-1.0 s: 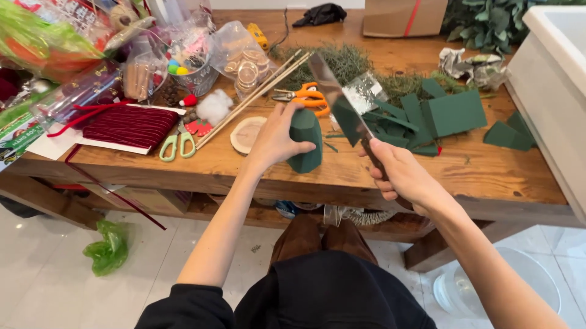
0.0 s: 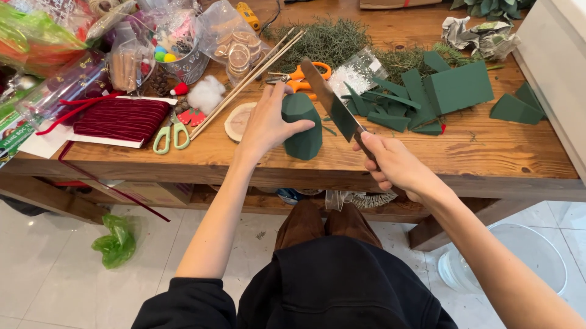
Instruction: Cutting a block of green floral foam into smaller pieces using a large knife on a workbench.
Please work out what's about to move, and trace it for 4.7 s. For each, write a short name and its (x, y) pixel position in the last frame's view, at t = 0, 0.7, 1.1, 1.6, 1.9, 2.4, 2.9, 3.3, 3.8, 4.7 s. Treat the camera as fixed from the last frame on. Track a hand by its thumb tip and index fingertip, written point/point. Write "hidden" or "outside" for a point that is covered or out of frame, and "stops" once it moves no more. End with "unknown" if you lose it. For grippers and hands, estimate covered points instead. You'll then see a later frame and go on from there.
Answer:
tapered green floral foam block: (302, 127) (302, 127) (302, 127) (303, 127) (303, 127) (303, 129) (291, 127) (240, 102) stops
large knife with dark handle: (341, 114) (335, 145) (342, 121) (333, 117) (330, 131) (334, 143) (358, 114) (346, 121) (339, 129) (329, 125)
left hand: (313, 128)/(293, 95) (312, 127)/(294, 94) (325, 132)/(287, 92) (313, 134)/(293, 94) (313, 134)/(292, 95) (316, 133)/(292, 96) (307, 137)/(285, 82) (256, 101)/(241, 66) (248, 107)/(236, 70) (248, 104)/(232, 72)
right hand: (364, 134)/(355, 149) (351, 152)/(344, 167) (362, 138)/(355, 153) (356, 136)/(347, 149) (351, 147)/(344, 161) (349, 149)/(345, 167) (378, 130)/(366, 148) (365, 140)/(355, 155) (351, 152)/(358, 150) (352, 151)/(360, 138)

